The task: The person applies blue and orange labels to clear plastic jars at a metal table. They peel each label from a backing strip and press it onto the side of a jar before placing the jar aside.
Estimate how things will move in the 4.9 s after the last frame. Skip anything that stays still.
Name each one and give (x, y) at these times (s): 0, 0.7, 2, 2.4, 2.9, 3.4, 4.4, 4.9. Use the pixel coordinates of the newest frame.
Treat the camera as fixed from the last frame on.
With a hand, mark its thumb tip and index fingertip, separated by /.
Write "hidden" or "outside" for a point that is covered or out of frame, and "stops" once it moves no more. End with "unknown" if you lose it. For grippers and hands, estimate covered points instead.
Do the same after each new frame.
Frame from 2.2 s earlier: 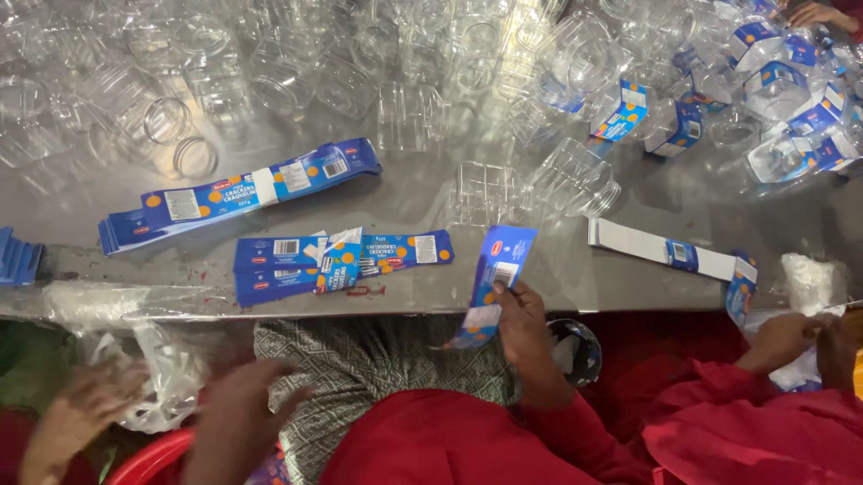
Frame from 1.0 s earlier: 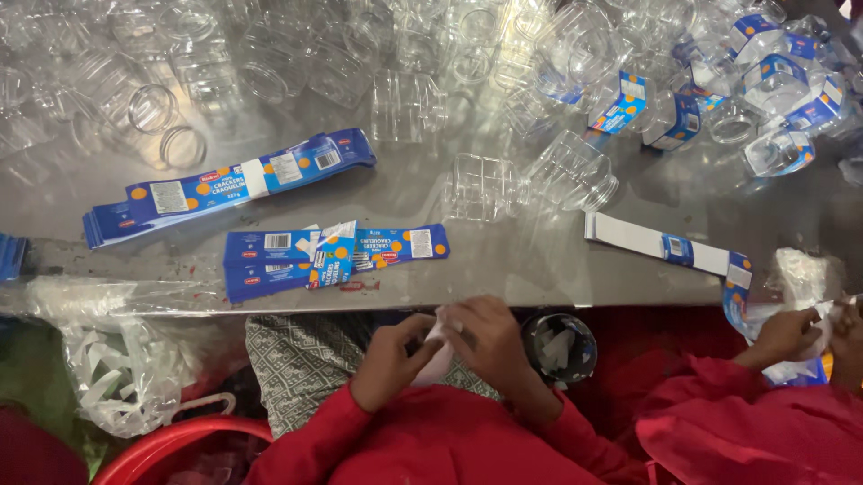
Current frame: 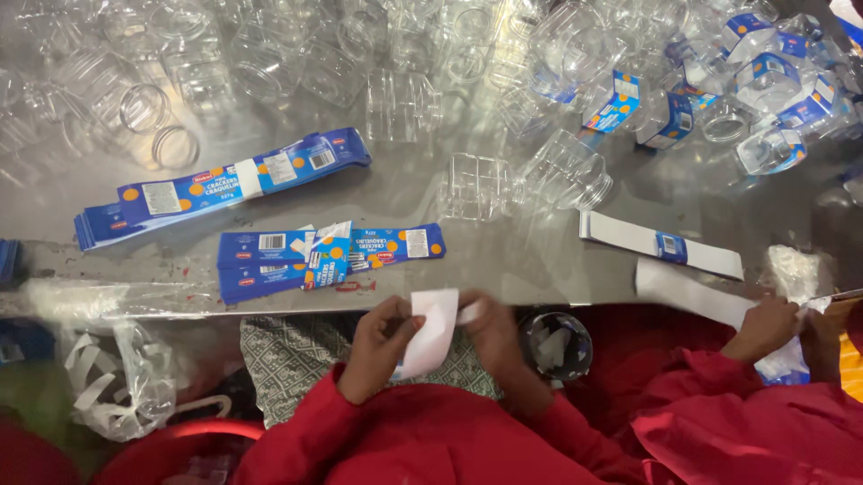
blue and orange label: (427, 334) (435, 378) (432, 336) (549, 372) (569, 379) (594, 350) (518, 352) (451, 371)
clear plastic jar: (476, 187) (476, 187) (476, 187) (476, 187) (491, 191) (495, 299) (421, 355) (423, 361)
left hand: (422, 322)/(414, 327) (452, 361)/(448, 350) (433, 324)/(431, 306) (529, 369)/(539, 354) (490, 219)/(492, 182) (514, 289)/(507, 236) (433, 345)/(421, 301) (400, 369)/(383, 365)
right hand: (461, 312)/(453, 304) (452, 332)/(456, 334) (550, 316)/(547, 307) (545, 347)/(536, 330) (564, 345)/(560, 327) (611, 322)/(610, 317) (525, 342)/(523, 347) (464, 347)/(476, 346)

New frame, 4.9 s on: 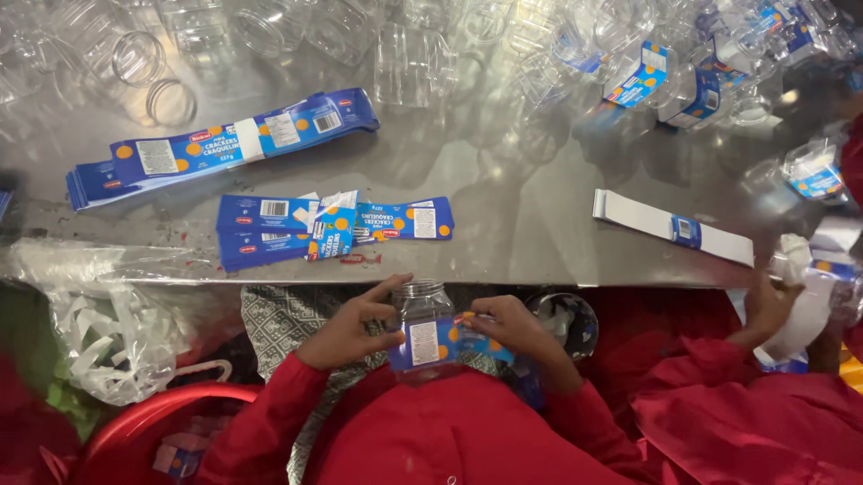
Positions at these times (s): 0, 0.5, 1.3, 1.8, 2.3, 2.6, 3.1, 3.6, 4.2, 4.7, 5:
blue and orange label: (452, 344) (435, 323) (430, 266) (437, 308) hidden hidden hidden hidden hidden hidden hidden
clear plastic jar: (425, 333) (421, 329) (415, 267) (426, 306) hidden hidden hidden hidden hidden hidden hidden
blue and orange label: hidden hidden hidden hidden hidden (338, 224) (322, 231) (317, 238) (315, 240) (313, 241) (305, 248)
left hand: (401, 340)/(384, 335) (402, 321)/(407, 283) (397, 294)/(391, 269) (412, 308)/(406, 294) (268, 329)/(244, 329) (403, 266)/(397, 246) (415, 246)/(414, 227) (408, 262)/(407, 231) (403, 257)/(403, 237) (400, 257)/(394, 251) (400, 231)/(396, 230)
right hand: (465, 321)/(476, 321) (453, 320)/(447, 288) (455, 306)/(448, 286) (470, 264)/(480, 258) (489, 283)/(491, 266) (458, 309)/(457, 288) (454, 327)/(452, 303) (443, 333)/(439, 311) (441, 333)/(439, 311) (440, 333)/(437, 313) (442, 326)/(437, 304)

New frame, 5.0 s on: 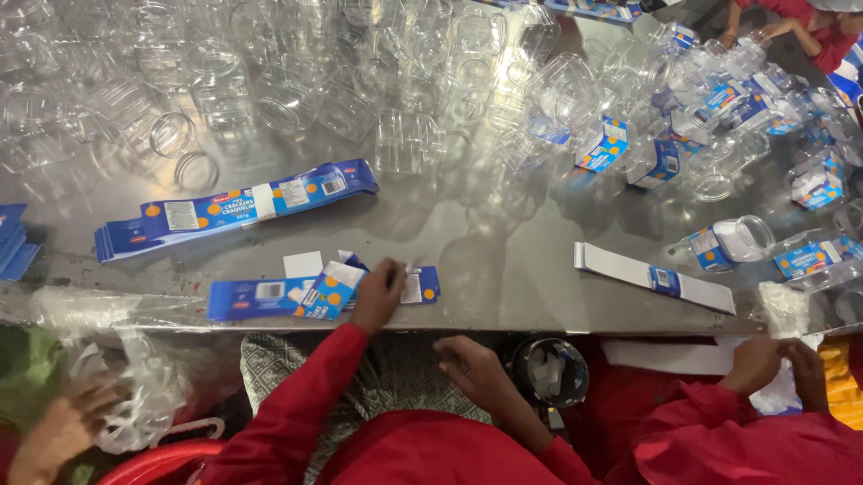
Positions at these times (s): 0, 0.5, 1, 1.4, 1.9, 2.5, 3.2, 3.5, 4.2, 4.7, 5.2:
blue and orange label: (313, 292) (425, 323) (442, 339) (231, 233) (335, 275) (367, 277) stops
blue and orange label: hidden (339, 286) (339, 286) (339, 286) (339, 286) (355, 296) (353, 299) (352, 298) (359, 297) (498, 278) (476, 343)
left hand: (402, 275)/(399, 274) (471, 350)/(464, 346) (460, 329)/(447, 327) (158, 213)/(153, 236) (406, 231)/(409, 224) (465, 309)/(461, 288) (453, 322)/(456, 305) (451, 323)/(456, 300) (453, 306)/(455, 296) (475, 269)/(473, 276) (460, 362)/(454, 360)
right hand: (444, 366)/(439, 344) (487, 326)/(484, 312) (488, 324)/(495, 291) (495, 331)/(497, 307) (481, 349)/(480, 321) (494, 334)/(496, 312) (478, 315)/(477, 305) (478, 320)/(478, 301) (451, 331)/(456, 318) (452, 320)/(459, 301) (475, 339)/(467, 327)

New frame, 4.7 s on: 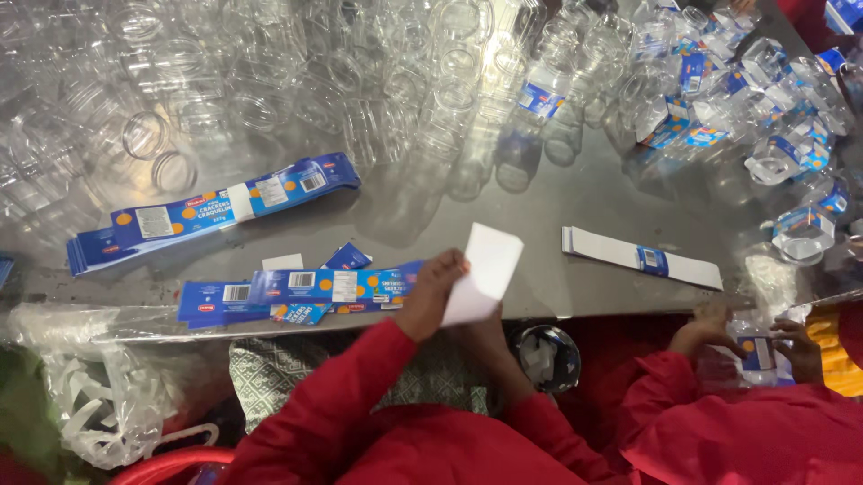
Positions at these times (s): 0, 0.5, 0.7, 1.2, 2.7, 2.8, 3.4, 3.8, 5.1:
blue and orange label: (480, 275) (458, 343) (450, 355) (442, 354) (377, 329) (396, 378) (431, 376) (425, 368) (437, 348)
left hand: (463, 265)/(461, 272) (452, 358)/(446, 357) (447, 353)/(447, 333) (439, 347)/(442, 326) (266, 281)/(281, 287) (319, 301)/(359, 318) (451, 365)/(443, 351) (440, 347)/(440, 327) (433, 344)/(435, 329)
right hand: (445, 316)/(451, 296) (466, 335)/(457, 323) (466, 338)/(466, 313) (457, 334)/(454, 316) (498, 320)/(492, 323) (477, 332)/(477, 334) (448, 339)/(460, 343) (453, 336)/(453, 317) (545, 357)/(548, 347)

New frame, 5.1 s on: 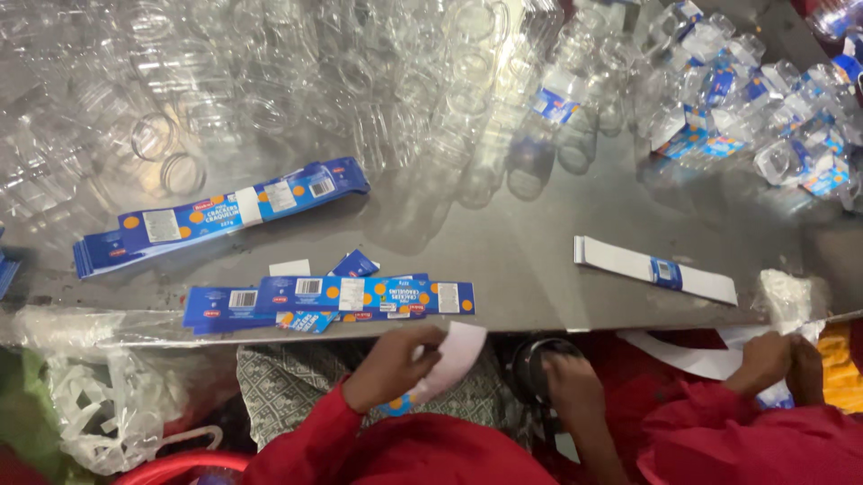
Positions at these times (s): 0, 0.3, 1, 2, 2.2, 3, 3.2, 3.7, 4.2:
blue and orange label: (445, 364) (493, 384) (532, 365) (519, 374) (529, 372) (446, 396) (430, 395) (418, 336) (420, 311)
clear plastic jar: (383, 132) (383, 132) (417, 194) (452, 219) (429, 324) (414, 387) (415, 387) (415, 365) (407, 307)
left hand: (438, 354)/(440, 339) (476, 377)/(491, 363) (432, 233)/(428, 199) (451, 222)/(470, 190) (450, 293)/(463, 260) (399, 393)/(385, 390) (393, 406)/(389, 377) (388, 335)/(395, 319) (394, 338)/(383, 316)
right hand: (550, 369)/(553, 358) (544, 364)/(553, 359) (533, 351)/(526, 342) (523, 340)/(522, 336) (535, 340)/(531, 341) (462, 376)/(470, 370) (450, 371)/(447, 364) (445, 398)/(438, 330) (456, 364)/(447, 342)

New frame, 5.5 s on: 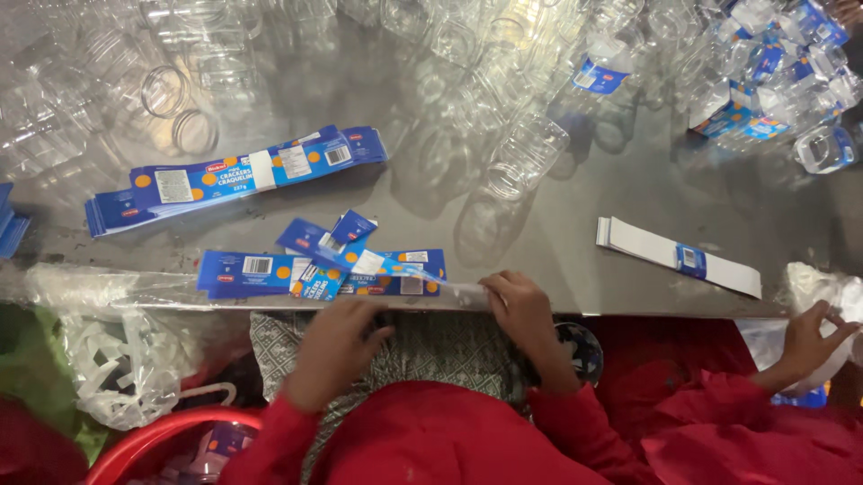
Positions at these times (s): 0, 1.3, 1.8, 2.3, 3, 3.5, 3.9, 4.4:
blue and orange label: (353, 279) (406, 327) (426, 366) (428, 362) (429, 335) (377, 317) (439, 344) (437, 332)
left hand: (387, 334)/(381, 304) (446, 345)/(436, 349) (445, 334)/(451, 312) (437, 337)/(448, 318) (420, 323)/(418, 313) (259, 275)/(277, 268) (446, 331)/(443, 310) (438, 321)/(437, 301)
right hand: (487, 294)/(483, 284) (472, 329)/(461, 307) (463, 323)/(460, 310) (468, 306)/(466, 304) (511, 291)/(499, 292) (504, 314)/(494, 316) (473, 305)/(475, 298) (519, 297)/(510, 296)

